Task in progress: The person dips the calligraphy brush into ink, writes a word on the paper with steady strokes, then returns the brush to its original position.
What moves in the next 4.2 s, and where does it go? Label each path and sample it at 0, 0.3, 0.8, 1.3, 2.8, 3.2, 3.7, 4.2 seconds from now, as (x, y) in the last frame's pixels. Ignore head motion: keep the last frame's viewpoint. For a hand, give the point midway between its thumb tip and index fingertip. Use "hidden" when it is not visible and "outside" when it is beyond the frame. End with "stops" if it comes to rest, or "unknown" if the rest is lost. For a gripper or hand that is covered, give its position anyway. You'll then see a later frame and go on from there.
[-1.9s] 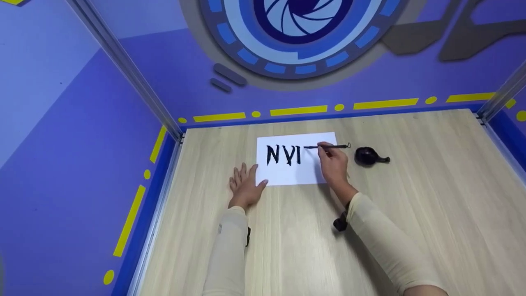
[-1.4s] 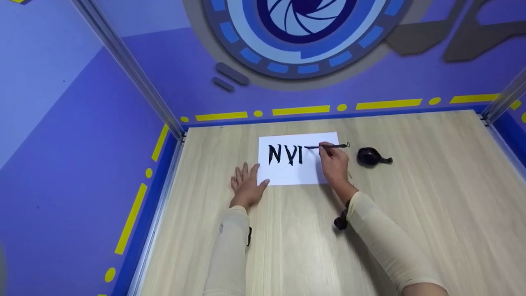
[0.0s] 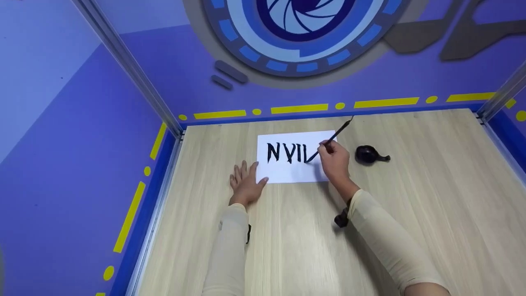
black calligraphy brush: (330, 140) (332, 141) (332, 143) (333, 143) (327, 144) (326, 145) (329, 151) (329, 153)

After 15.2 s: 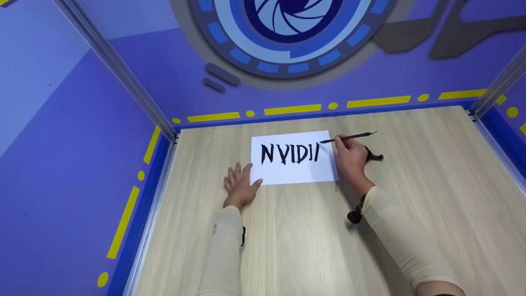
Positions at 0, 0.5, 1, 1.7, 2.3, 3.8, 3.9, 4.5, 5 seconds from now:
black calligraphy brush: (348, 137) (345, 138) (340, 137) (341, 134) (339, 133) (345, 141) (345, 143) (342, 150) (343, 149)
right hand: (338, 140) (336, 142) (333, 144) (336, 147) (334, 143) (336, 147) (335, 148) (333, 153) (332, 153)

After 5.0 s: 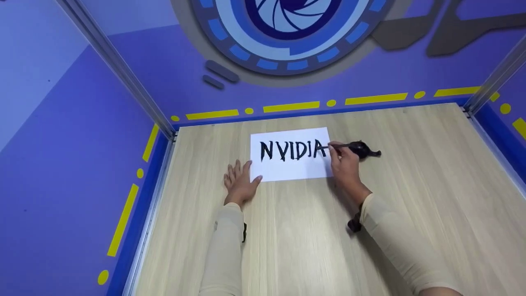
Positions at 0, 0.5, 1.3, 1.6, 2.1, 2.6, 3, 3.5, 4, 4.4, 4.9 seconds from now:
black calligraphy brush: (342, 146) (356, 148) (404, 171) (401, 173) (387, 167) (388, 154) (382, 152) (379, 151) (377, 145) stops
right hand: (331, 149) (343, 150) (396, 173) (394, 174) (384, 169) (387, 159) (384, 155) (382, 153) (379, 148) (376, 147) (375, 147)

